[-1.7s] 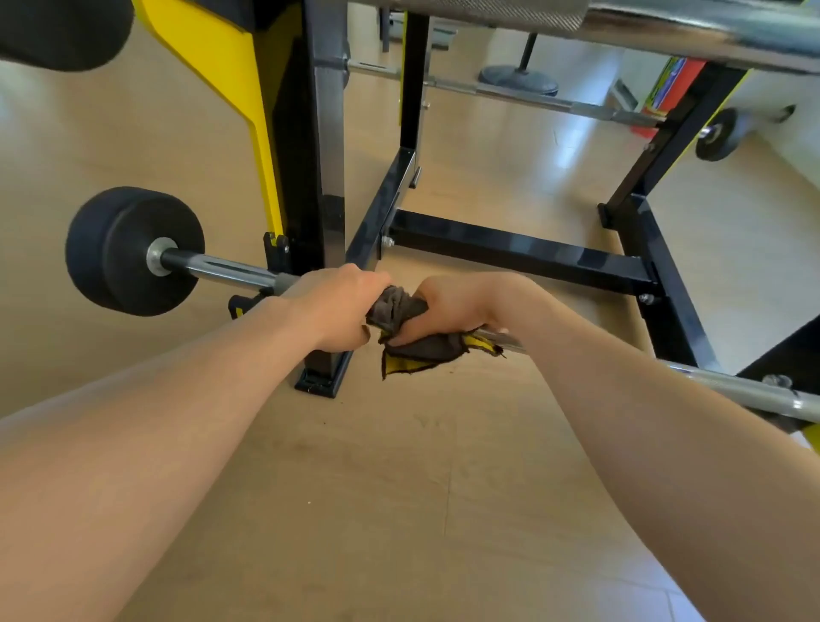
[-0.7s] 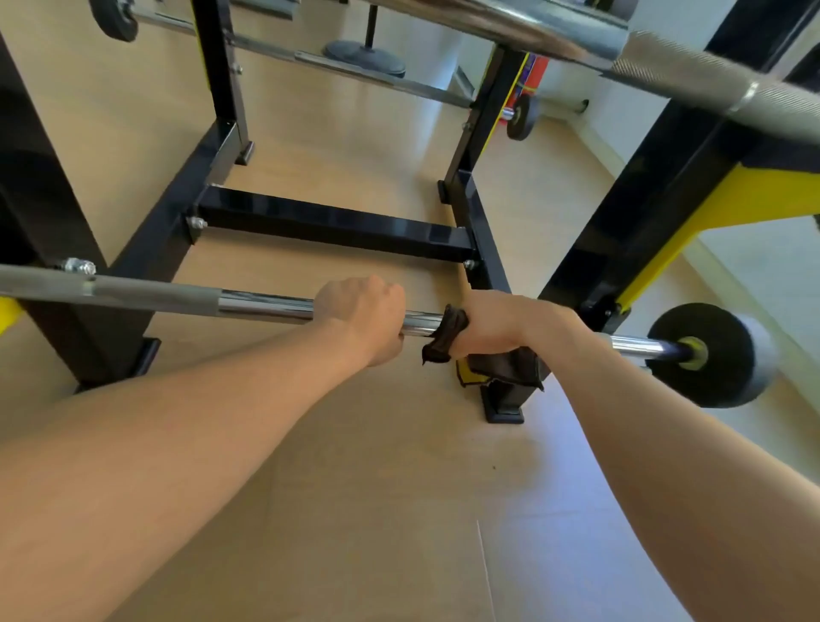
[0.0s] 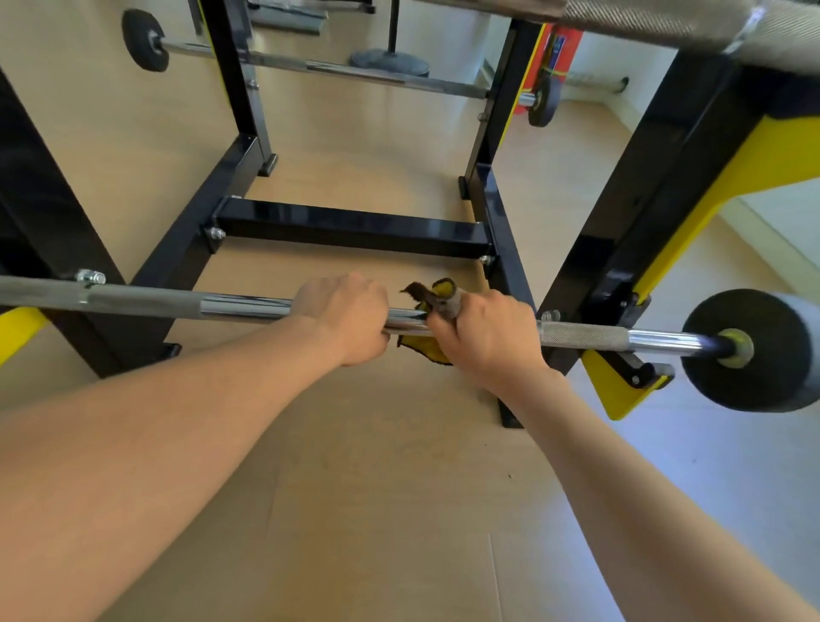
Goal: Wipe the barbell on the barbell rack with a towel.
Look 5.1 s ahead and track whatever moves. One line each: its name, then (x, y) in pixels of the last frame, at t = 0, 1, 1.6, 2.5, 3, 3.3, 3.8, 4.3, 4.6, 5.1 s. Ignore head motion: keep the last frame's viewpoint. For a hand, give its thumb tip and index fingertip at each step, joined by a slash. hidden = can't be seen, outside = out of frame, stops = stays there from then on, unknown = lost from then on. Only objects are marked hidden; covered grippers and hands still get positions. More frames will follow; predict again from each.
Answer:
yellow and dark grey towel: (436, 321) (545, 328) (483, 338) (470, 331) (509, 326) (518, 332) (409, 329) (463, 336) (570, 345) (611, 339)
right hand: (429, 303)/(459, 326) (543, 325)/(537, 313) (438, 330)/(490, 337) (426, 347)/(472, 348) (453, 313)/(505, 310) (462, 313)/(505, 308) (412, 305)/(415, 329) (486, 306)/(491, 333) (528, 310)/(527, 312) (545, 310)/(628, 328)

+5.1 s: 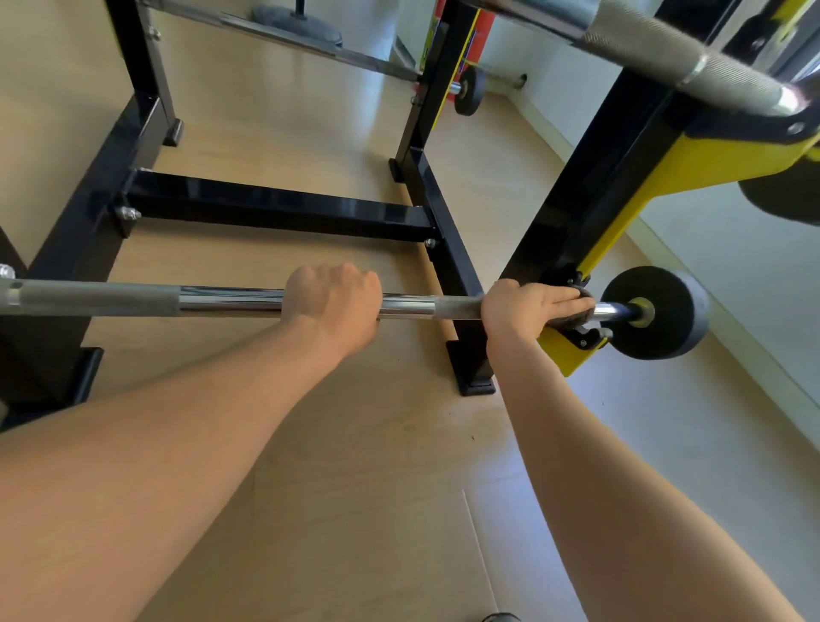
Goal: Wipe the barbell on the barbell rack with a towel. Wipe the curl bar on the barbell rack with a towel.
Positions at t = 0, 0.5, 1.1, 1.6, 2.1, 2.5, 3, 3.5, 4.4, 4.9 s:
yellow and dark grey towel: (566, 312) (515, 302) (433, 325) (402, 265) hidden hidden hidden hidden hidden hidden
left hand: (365, 303)/(359, 303) (362, 301)/(359, 304) (372, 301)/(356, 312) (391, 322)/(369, 308) unknown
right hand: (513, 289)/(577, 302) (544, 303)/(534, 307) (450, 275)/(445, 297) (421, 264)/(425, 299) unknown

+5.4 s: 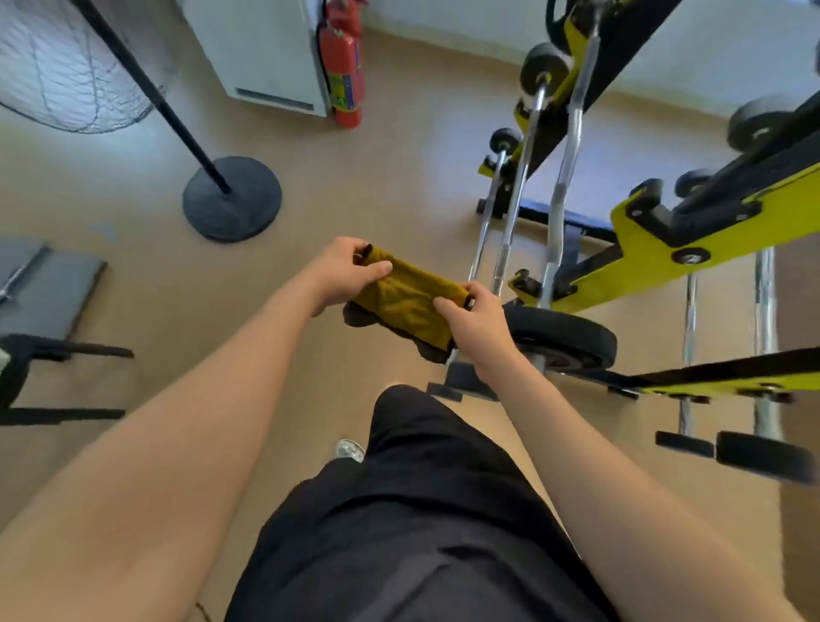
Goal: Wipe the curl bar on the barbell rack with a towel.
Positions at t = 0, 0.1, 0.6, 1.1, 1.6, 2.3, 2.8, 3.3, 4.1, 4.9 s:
yellow and dark grey towel: (405, 304) (408, 281) (446, 111) (511, 53) (577, 77) (577, 125) (568, 102) (572, 148) (565, 163) (584, 61)
left hand: (394, 260)/(381, 256) (404, 231)/(394, 235) (439, 79)/(429, 87) (548, 31)/(533, 37) (571, 55)/(582, 62) (580, 102)/(588, 115) (575, 95)/(595, 93) (574, 96)/(585, 102) (576, 112)/(584, 125) (611, 25)/(607, 38)
right hand: (437, 293)/(446, 290) (445, 267)/(455, 267) (468, 117)/(491, 111) (523, 59)/(525, 56) (588, 90)/(609, 100) (572, 141)/(594, 142) (568, 106)/(574, 124) (559, 158)/(568, 170) (554, 177)/(567, 183) (594, 55)/(590, 70)

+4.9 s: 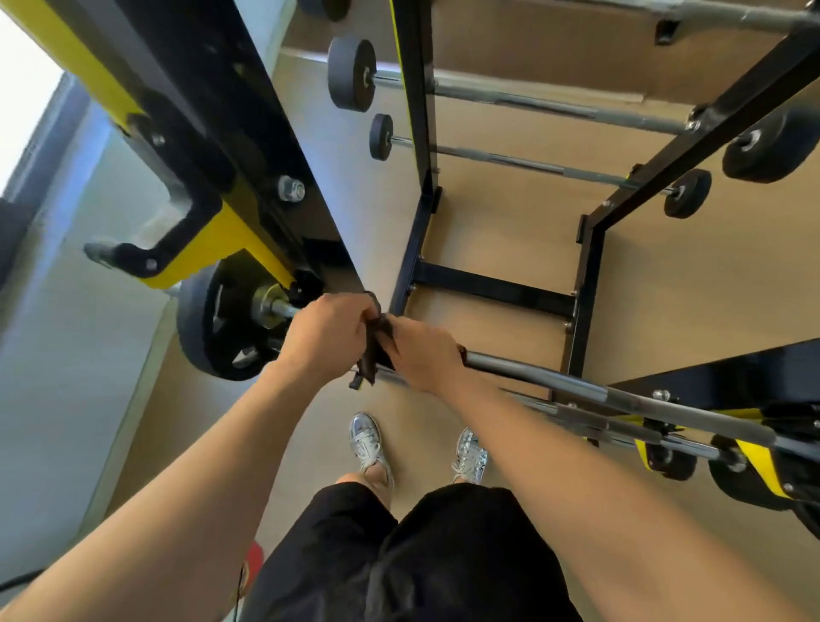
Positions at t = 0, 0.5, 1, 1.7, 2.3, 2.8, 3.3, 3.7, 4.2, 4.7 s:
yellow and dark grey towel: (375, 341) (324, 335) (296, 309) (305, 322) (453, 361) (628, 404) (778, 441) (802, 447) (697, 420) (614, 412)
left hand: (355, 316)/(373, 322) (245, 297)/(244, 314) (229, 307)/(235, 273) (228, 323)/(247, 303) (371, 350)/(392, 334) (599, 386)/(619, 370) (687, 430)/(703, 416) (685, 442)/(695, 422) (598, 409)/(606, 397) (552, 405)/(568, 380)
right hand: (378, 330)/(384, 327) (307, 346)/(290, 302) (261, 339)/(268, 314) (308, 322)/(322, 298) (498, 383)/(500, 354) (686, 432)/(674, 395) (816, 477)/(802, 466) (777, 455)/(804, 457) (683, 432)/(689, 416) (645, 405)/(637, 389)

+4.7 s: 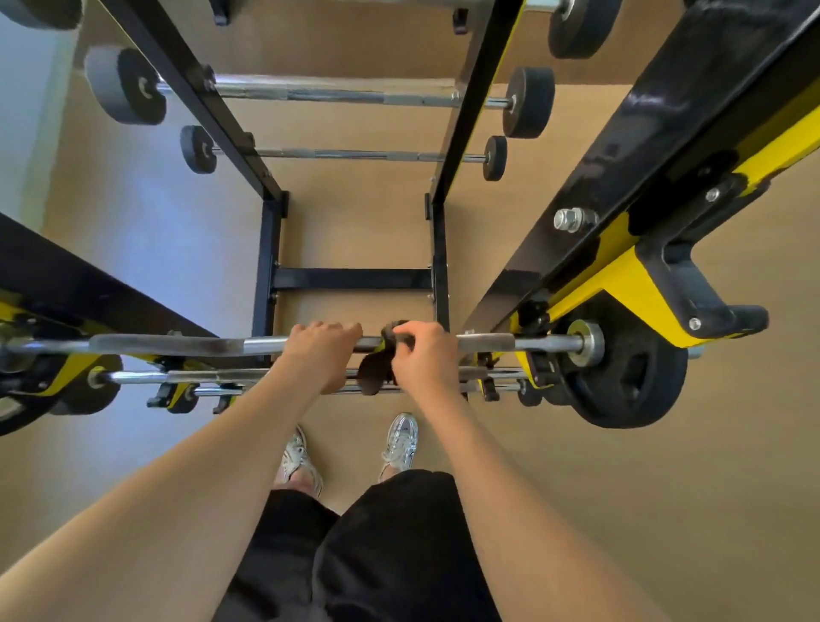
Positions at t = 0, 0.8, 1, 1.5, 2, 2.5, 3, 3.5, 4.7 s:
yellow and dark grey towel: (383, 357) (401, 362) (404, 369) (391, 362) (408, 346) (418, 347) (439, 328) (453, 338) (488, 319)
left hand: (342, 368)/(355, 340) (353, 345)/(342, 347) (355, 344)/(344, 344) (358, 346)/(344, 344) (351, 346)/(344, 345) stops
right hand: (405, 343)/(400, 331) (400, 363)/(402, 358) (396, 372)/(401, 366) (401, 353)/(384, 341) (388, 334)/(406, 346) (407, 347)/(405, 337) (453, 350)/(443, 328) (431, 359)/(419, 338) (491, 334)/(496, 331)

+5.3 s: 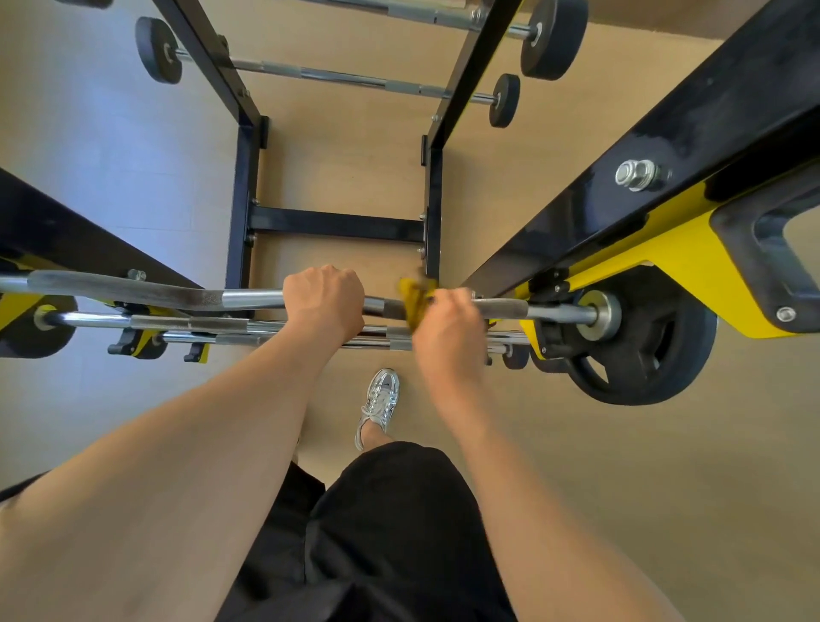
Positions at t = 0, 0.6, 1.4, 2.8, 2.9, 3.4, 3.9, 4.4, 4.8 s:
yellow and dark grey towel: (418, 300) (457, 298) (520, 291) (387, 343) (383, 340) (162, 334) (215, 301) (192, 289) (200, 315)
left hand: (349, 305)/(341, 293) (349, 305)/(342, 295) (345, 302)/(340, 295) (247, 301)/(253, 280) (192, 295)/(194, 281) (55, 284)/(57, 273) (69, 292)/(45, 279) (61, 286)/(34, 267) (59, 286)/(39, 271)
right hand: (432, 304)/(439, 303) (466, 303)/(477, 299) (531, 312)/(528, 320) (386, 293)/(397, 297) (385, 286)/(394, 295) (148, 284)/(162, 287) (214, 287)/(234, 287) (182, 292)/(202, 293) (201, 281)/(212, 294)

